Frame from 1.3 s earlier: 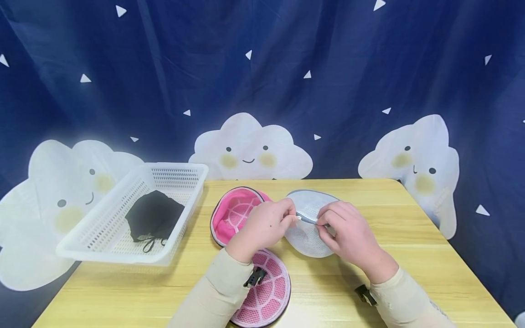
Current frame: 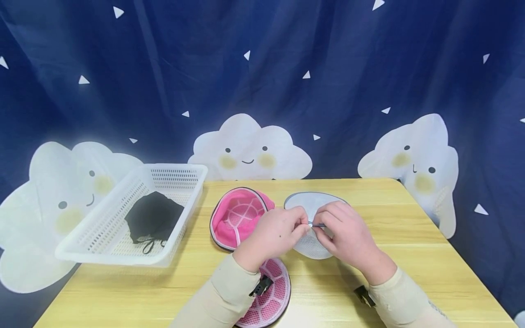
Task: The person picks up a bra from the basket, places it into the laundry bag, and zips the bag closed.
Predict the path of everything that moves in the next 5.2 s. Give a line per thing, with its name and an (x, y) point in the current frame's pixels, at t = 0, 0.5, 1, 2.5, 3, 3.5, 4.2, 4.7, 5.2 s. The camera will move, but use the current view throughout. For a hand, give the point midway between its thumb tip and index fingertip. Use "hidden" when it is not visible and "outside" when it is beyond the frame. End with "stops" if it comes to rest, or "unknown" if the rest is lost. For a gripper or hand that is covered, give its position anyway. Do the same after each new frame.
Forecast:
left hand: (306, 229) (304, 229) (299, 224) (304, 228) (305, 229) (302, 227) (297, 223) (294, 220) (293, 218)
right hand: (316, 225) (317, 227) (319, 226) (316, 225) (315, 226) (315, 225) (316, 224) (310, 226) (302, 233)

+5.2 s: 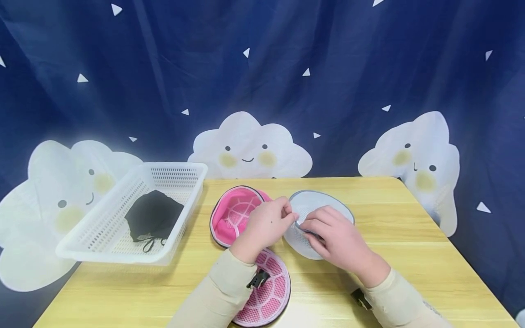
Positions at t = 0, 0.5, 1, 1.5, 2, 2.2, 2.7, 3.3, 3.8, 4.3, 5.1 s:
left hand: (293, 216) (284, 212) (289, 212) (292, 213) (293, 214) (293, 214) (289, 211) (276, 214) (247, 204) (197, 175) (157, 176)
right hand: (302, 232) (319, 216) (325, 212) (329, 211) (329, 211) (329, 210) (327, 209) (324, 210) (301, 214) (276, 211) (255, 198)

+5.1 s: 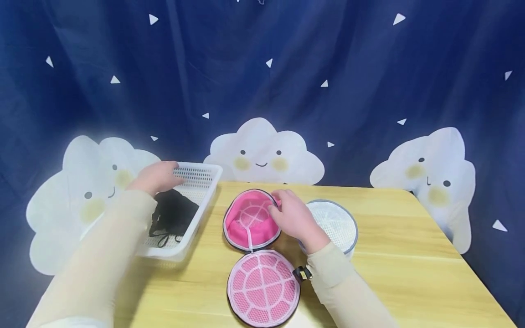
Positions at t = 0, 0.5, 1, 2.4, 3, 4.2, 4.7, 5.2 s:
black bra: (172, 214) (172, 214) (175, 212) (179, 207) (179, 206) (190, 177) (203, 200) (204, 203)
left hand: (177, 174) (165, 195) (167, 208) (167, 197) (164, 194) (181, 172) (201, 196) (205, 197)
right hand: (269, 200) (270, 203) (271, 211) stops

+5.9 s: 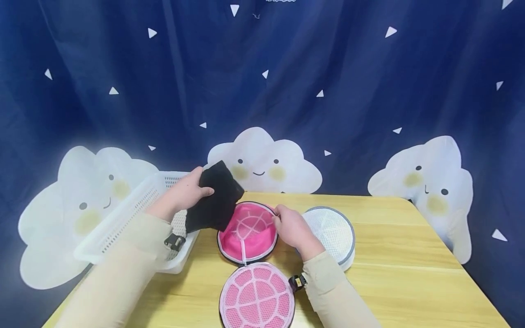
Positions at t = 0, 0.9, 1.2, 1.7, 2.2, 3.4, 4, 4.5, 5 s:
pink mesh laundry bag: (248, 233) (247, 236) (249, 236) (250, 236) (252, 236) (254, 232) (255, 232) (258, 231) (258, 228)
black bra: (215, 198) (249, 195) (254, 199) (258, 205) (262, 213) (266, 224) (266, 227) (268, 227) (270, 222)
left hand: (205, 179) (237, 187) (241, 191) (245, 200) (251, 208) (257, 217) (265, 218) (274, 220) (274, 223)
right hand: (272, 218) (273, 217) (274, 216) (276, 214) (278, 213) (278, 207) stops

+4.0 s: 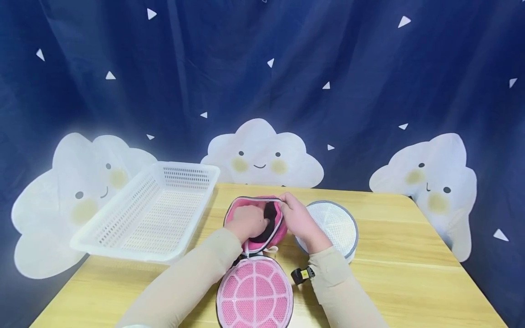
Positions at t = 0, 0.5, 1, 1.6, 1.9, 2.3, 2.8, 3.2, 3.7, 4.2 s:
left hand: (266, 212) (275, 215) (275, 218) (273, 218) (272, 217) (270, 216) (248, 202) (236, 206) (230, 199) (233, 198)
right hand: (277, 204) (279, 204) (280, 203) (287, 194) (286, 195) (286, 195) (285, 196) (286, 195) (289, 195) (291, 197)

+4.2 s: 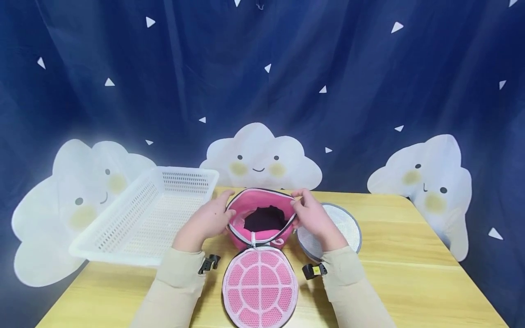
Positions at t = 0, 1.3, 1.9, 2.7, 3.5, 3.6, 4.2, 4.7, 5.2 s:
pink mesh laundry bag: (262, 221) (262, 223) (263, 222) (267, 213) (267, 214) stops
left hand: (233, 201) (235, 203) (234, 207) (231, 205) (247, 212) stops
right hand: (290, 199) (290, 281) (282, 252) (297, 207) (293, 201) (293, 199) (291, 199) (266, 225) (267, 221)

